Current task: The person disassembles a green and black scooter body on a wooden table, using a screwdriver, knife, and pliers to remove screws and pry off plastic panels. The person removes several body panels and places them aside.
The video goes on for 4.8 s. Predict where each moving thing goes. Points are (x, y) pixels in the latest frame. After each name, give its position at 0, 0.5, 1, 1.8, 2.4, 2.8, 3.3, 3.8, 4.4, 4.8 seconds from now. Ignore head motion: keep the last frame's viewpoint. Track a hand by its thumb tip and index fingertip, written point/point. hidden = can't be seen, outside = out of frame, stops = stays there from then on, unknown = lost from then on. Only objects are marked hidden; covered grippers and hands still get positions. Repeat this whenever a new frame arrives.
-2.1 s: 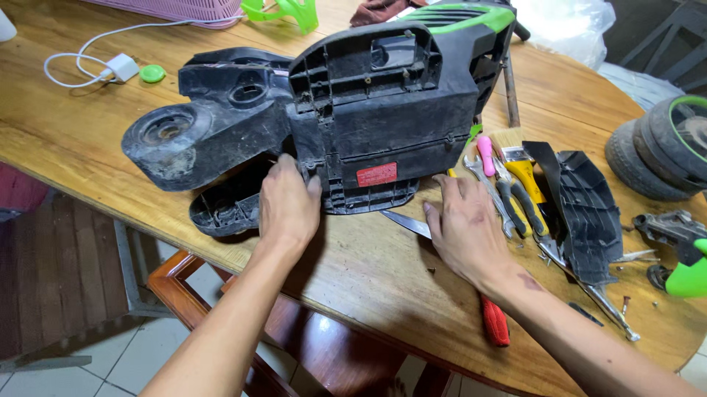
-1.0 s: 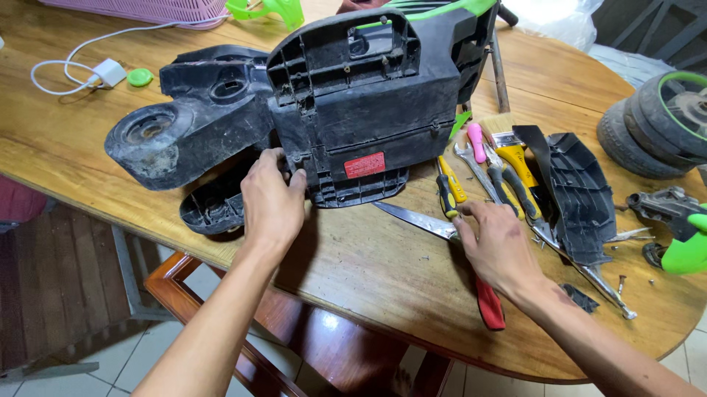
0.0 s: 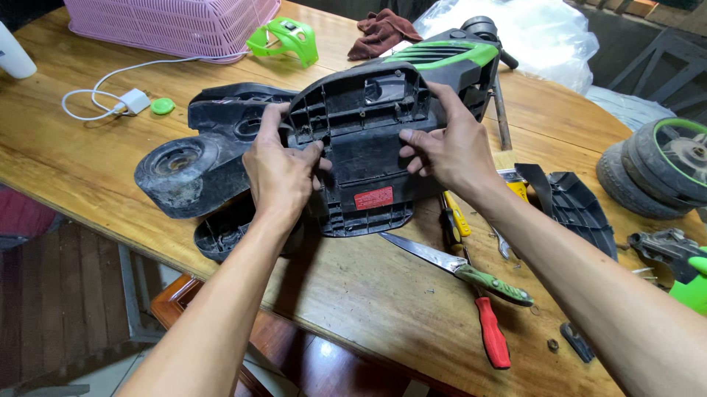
green and black scooter body: (342, 149) (342, 153) (340, 147) (333, 123) (333, 114) (330, 109) (326, 117) (320, 125) (317, 128) (315, 128)
left hand: (321, 143)/(303, 109) (323, 143)/(306, 117) (299, 137)/(310, 144) (302, 117)/(338, 123) (319, 170)/(336, 155) (316, 159)/(336, 148) (288, 103)/(330, 119) (270, 85)/(323, 112) (267, 124)/(295, 154) (292, 184)/(285, 120)
right hand: (403, 134)/(422, 84) (404, 134)/(415, 101) (414, 109)/(413, 96) (452, 72)/(418, 92) (448, 152)/(425, 154) (446, 139)/(419, 143) (424, 115)/(409, 95) (407, 105)/(402, 78) (390, 125)/(398, 84) (387, 133)/(399, 91)

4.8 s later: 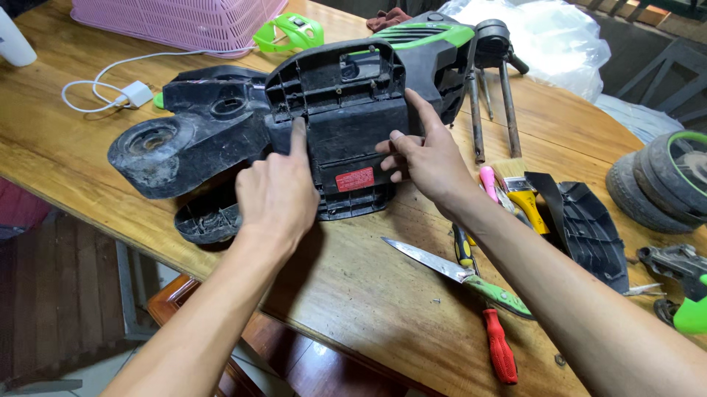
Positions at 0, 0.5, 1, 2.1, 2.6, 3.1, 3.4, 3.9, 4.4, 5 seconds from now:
left hand: (294, 182)/(290, 116) (313, 182)/(302, 140) (310, 172)/(292, 118) (306, 155)/(301, 129) (308, 159)/(296, 117) (309, 167)/(308, 134) (312, 162)/(306, 130) (314, 158)/(308, 125) (296, 139)/(265, 135) (302, 120)/(278, 138)
right hand: (395, 134)/(409, 91) (394, 139)/(407, 95) (392, 141)/(405, 94) (394, 143)/(405, 95) (389, 145)/(398, 98) (382, 145)/(393, 92) (364, 149)/(358, 102) (361, 146)/(353, 91) (361, 143)/(356, 93) (349, 132)/(351, 92)

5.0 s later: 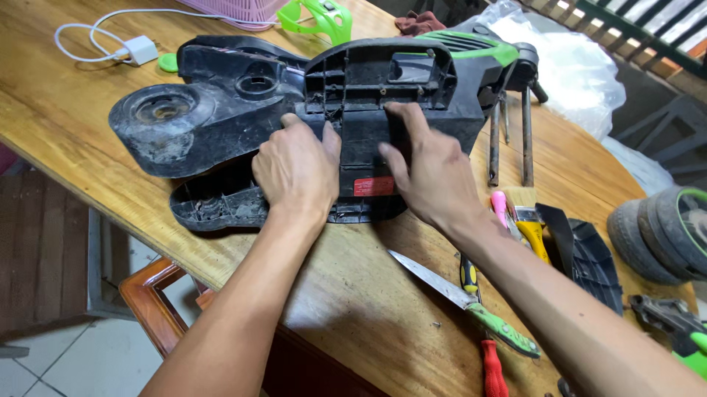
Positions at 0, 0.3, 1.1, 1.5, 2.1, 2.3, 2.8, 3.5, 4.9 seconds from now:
left hand: (331, 122)/(301, 137) (332, 123)/(301, 137) (329, 127)/(299, 143) (325, 127)/(297, 141) (321, 132)/(294, 136) (345, 93)/(339, 85) (399, 112)/(383, 57) (397, 113)/(376, 53) (312, 202)/(289, 163)
right hand: (385, 146)/(395, 104) (360, 106)/(366, 67) (299, 103)/(337, 65) (295, 97)/(344, 67) (369, 73)/(391, 21) (448, 84)/(461, 58) (446, 90)/(451, 95) (454, 91)/(455, 88) (396, 205)/(396, 201)

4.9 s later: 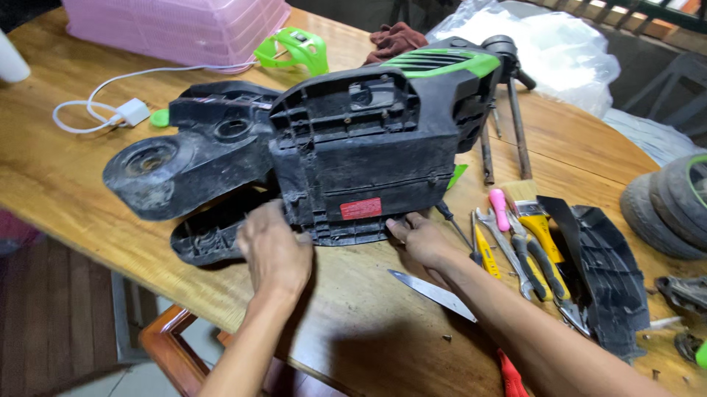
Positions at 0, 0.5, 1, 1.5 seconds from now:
green and black scooter body: (331, 152) (334, 121) (323, 92) (325, 85)
left hand: (302, 233)/(274, 200) (275, 207)/(282, 180) (282, 186)/(279, 154) (284, 164)/(209, 171)
right hand: (390, 218)/(391, 213) (402, 183)/(387, 185) (419, 145)/(390, 150) (430, 125)/(396, 135)

